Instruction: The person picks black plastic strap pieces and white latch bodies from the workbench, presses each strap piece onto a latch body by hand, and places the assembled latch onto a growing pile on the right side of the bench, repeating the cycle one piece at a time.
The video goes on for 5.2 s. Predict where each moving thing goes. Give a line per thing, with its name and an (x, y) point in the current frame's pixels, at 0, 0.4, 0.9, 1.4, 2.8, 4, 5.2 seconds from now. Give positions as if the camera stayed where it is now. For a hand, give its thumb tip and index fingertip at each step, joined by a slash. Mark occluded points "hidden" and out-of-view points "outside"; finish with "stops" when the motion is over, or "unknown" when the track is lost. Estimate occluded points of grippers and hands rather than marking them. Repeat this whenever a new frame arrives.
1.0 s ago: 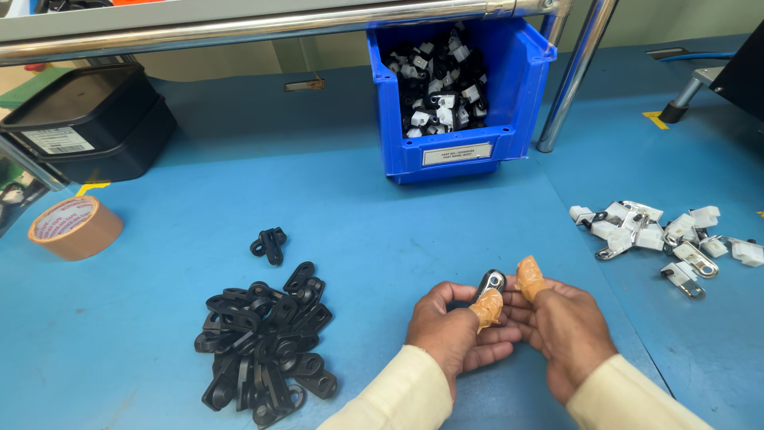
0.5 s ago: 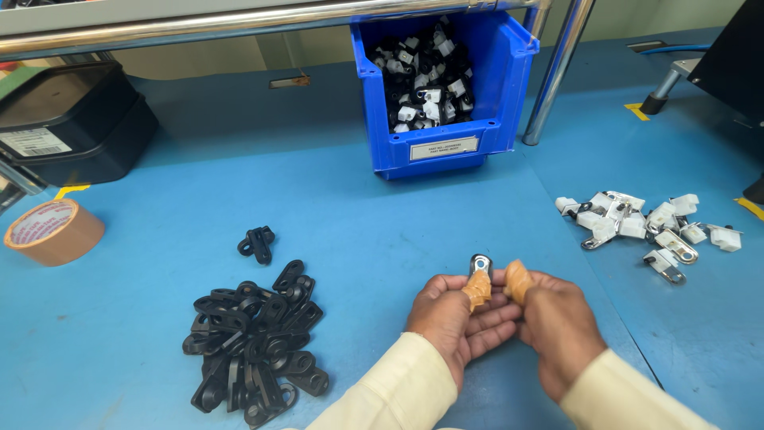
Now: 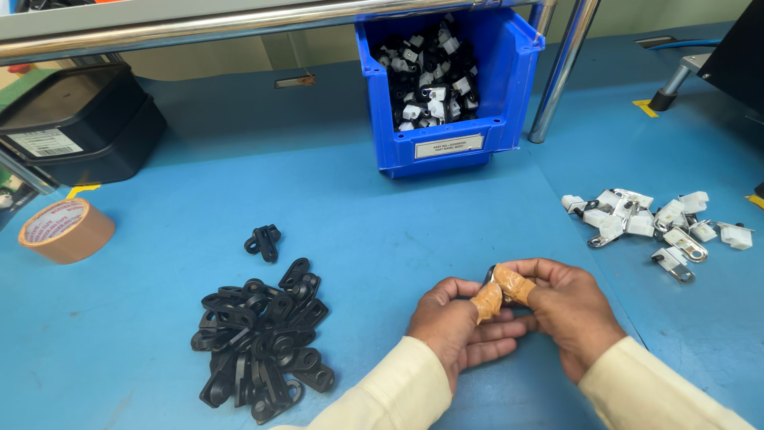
white and metal latch with black strap: (491, 282) (494, 287) (490, 288) (496, 290) (480, 304) hidden hidden
black plastic strap piece: (266, 244) (266, 244) (266, 244) (266, 244) (266, 244) (426, 276) (443, 301)
white and metal latch body: (608, 232) (608, 232) (608, 232) (608, 232) (608, 232) (550, 254) (507, 269)
left hand: (481, 306)/(486, 292) (493, 301)/(484, 294) (484, 304)/(485, 297) (494, 298)/(486, 297) (467, 336)/(458, 301) (415, 272)/(415, 262) (425, 296)/(420, 290)
right hand: (512, 279)/(503, 277) (528, 280)/(505, 272) (526, 307)/(502, 274) (526, 277)/(507, 271) (492, 276)/(484, 279) (551, 266)/(549, 246) (512, 290)/(510, 252)

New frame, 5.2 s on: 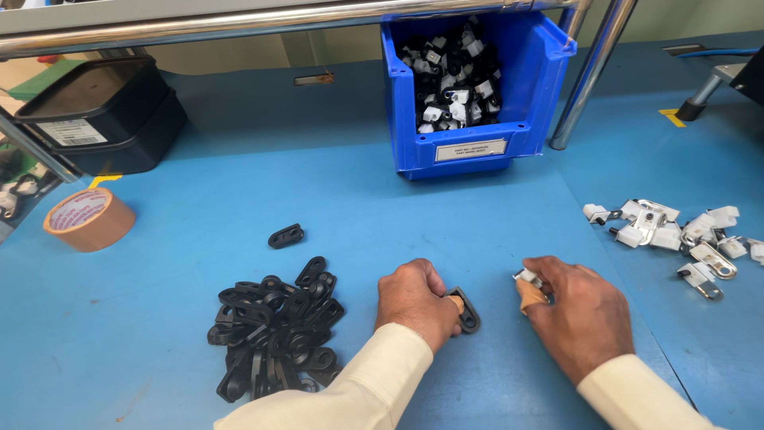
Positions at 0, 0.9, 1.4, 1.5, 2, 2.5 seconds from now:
black plastic strap piece: (464, 311) (494, 324) (495, 317) (496, 317) (486, 304) (490, 299)
white and metal latch body: (529, 279) (501, 300) (496, 304) (496, 301) (497, 295) (502, 293)
left hand: (445, 304)/(440, 298) (476, 319)/(473, 316) (469, 296)/(477, 305) (475, 295)/(478, 305) (478, 323)/(478, 323) (473, 305)/(484, 307)
right hand: (534, 302)/(533, 262) (507, 320)/(505, 274) (507, 314)/(493, 285) (508, 311)/(493, 282) (507, 304)/(494, 285) (508, 308)/(500, 277)

